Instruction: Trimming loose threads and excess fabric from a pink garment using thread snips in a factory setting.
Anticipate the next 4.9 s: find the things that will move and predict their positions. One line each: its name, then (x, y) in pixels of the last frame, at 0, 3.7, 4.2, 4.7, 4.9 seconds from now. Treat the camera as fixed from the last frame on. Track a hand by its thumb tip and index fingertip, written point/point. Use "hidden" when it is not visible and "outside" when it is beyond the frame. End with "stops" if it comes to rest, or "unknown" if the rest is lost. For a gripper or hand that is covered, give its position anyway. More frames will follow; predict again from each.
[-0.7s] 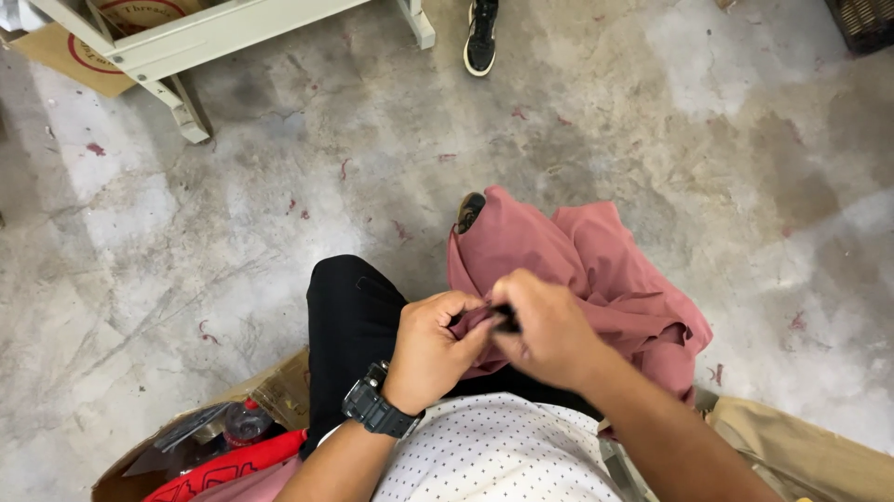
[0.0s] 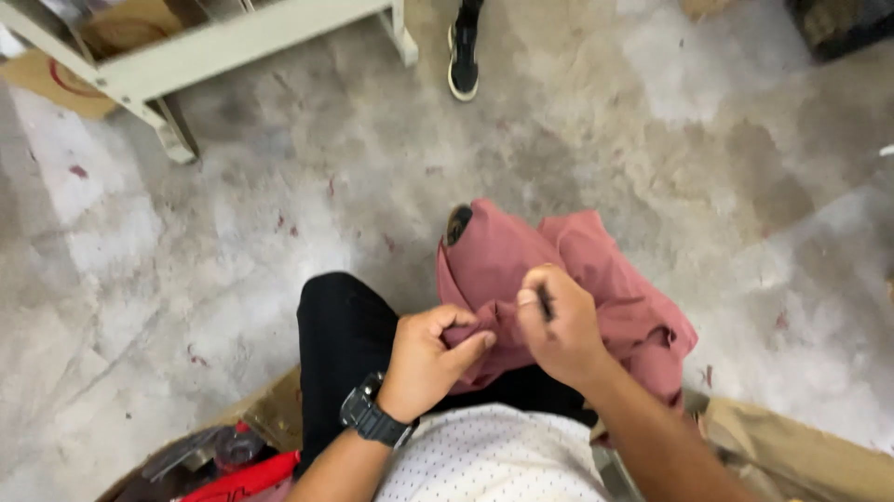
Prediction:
pink garment: (566, 279) hidden hidden hidden (531, 303)
thread snips: (545, 303) hidden hidden hidden (548, 333)

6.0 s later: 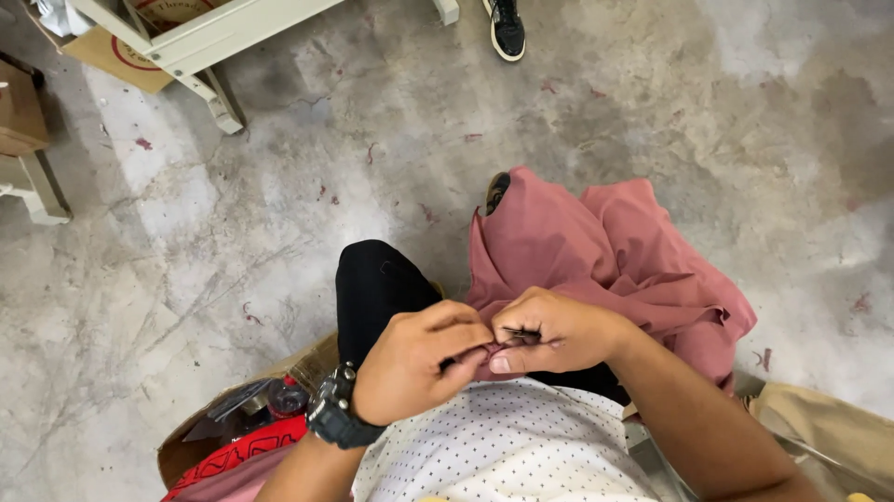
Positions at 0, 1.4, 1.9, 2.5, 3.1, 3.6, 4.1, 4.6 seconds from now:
pink garment: (601, 272) (629, 278) (632, 284) (619, 291) (634, 269) (628, 266) (617, 265) (619, 272)
thread snips: (520, 336) (553, 341) (568, 361) (680, 266) (577, 281) (565, 278) (570, 273) (584, 270)
right hand: (490, 366)/(530, 346) (521, 357)/(568, 354) (550, 362)/(599, 375) (641, 258)/(647, 278) (545, 296)/(530, 275) (523, 293)/(528, 297) (529, 276)/(535, 286) (539, 274)/(543, 286)

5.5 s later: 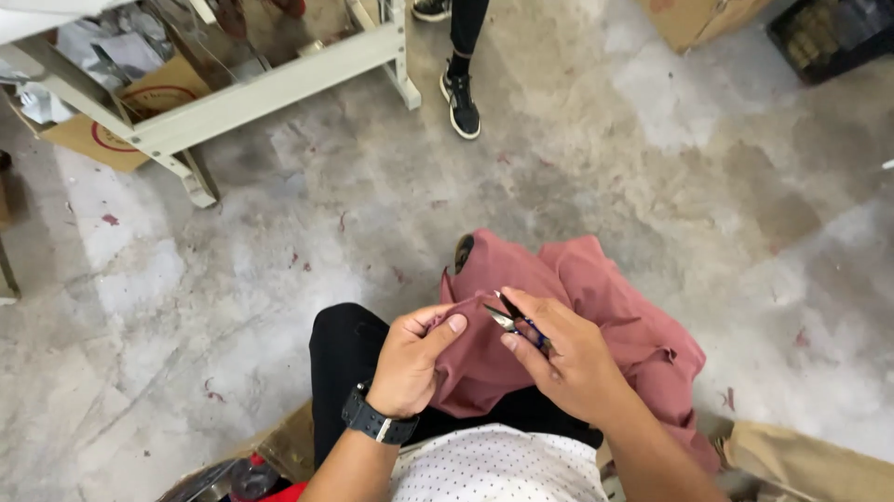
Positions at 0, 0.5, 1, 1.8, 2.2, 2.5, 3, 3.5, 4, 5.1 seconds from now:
right hand: (509, 339)/(506, 291) (505, 341)/(503, 305) (502, 339)/(503, 304) (496, 338)/(497, 300) (507, 331)/(508, 297) (497, 337)/(493, 304) (496, 338)/(486, 304) (490, 344)/(489, 306) (492, 333)/(494, 306) (481, 339)/(484, 305)

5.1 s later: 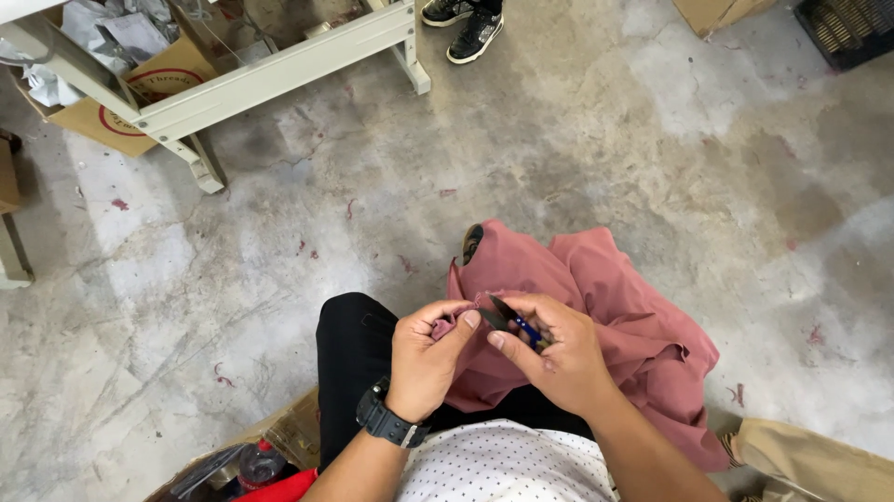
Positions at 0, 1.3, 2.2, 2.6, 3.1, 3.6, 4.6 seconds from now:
pink garment: (573, 296) (573, 296) (571, 304) (575, 302) (566, 299) (574, 301) (558, 313)
thread snips: (513, 322) (524, 314) (520, 313) (532, 317) (555, 310) (560, 292) (561, 320)
left hand: (476, 313)/(478, 311) (474, 315)/(477, 308) (479, 330)/(493, 318) (486, 328)/(499, 323) (497, 327)/(501, 324) (494, 325)/(497, 328) (476, 312)/(482, 317)
right hand: (491, 336)/(495, 301) (500, 328)/(504, 303) (499, 310)/(501, 321) (512, 303)/(509, 317) (538, 296)/(537, 308) (523, 302)/(532, 314) (546, 324)/(537, 324)

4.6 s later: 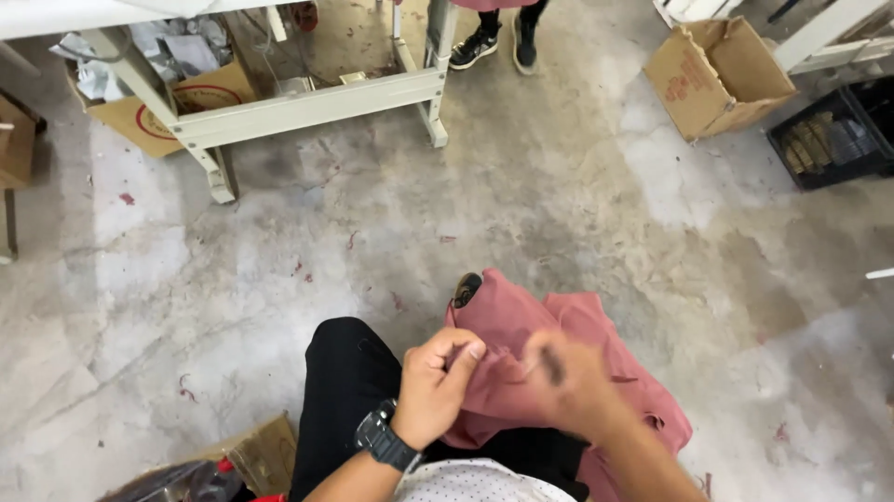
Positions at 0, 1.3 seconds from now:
left hand: (477, 345)/(482, 350) (492, 365)/(489, 373)
right hand: (537, 368)/(529, 366) (506, 368)/(524, 384)

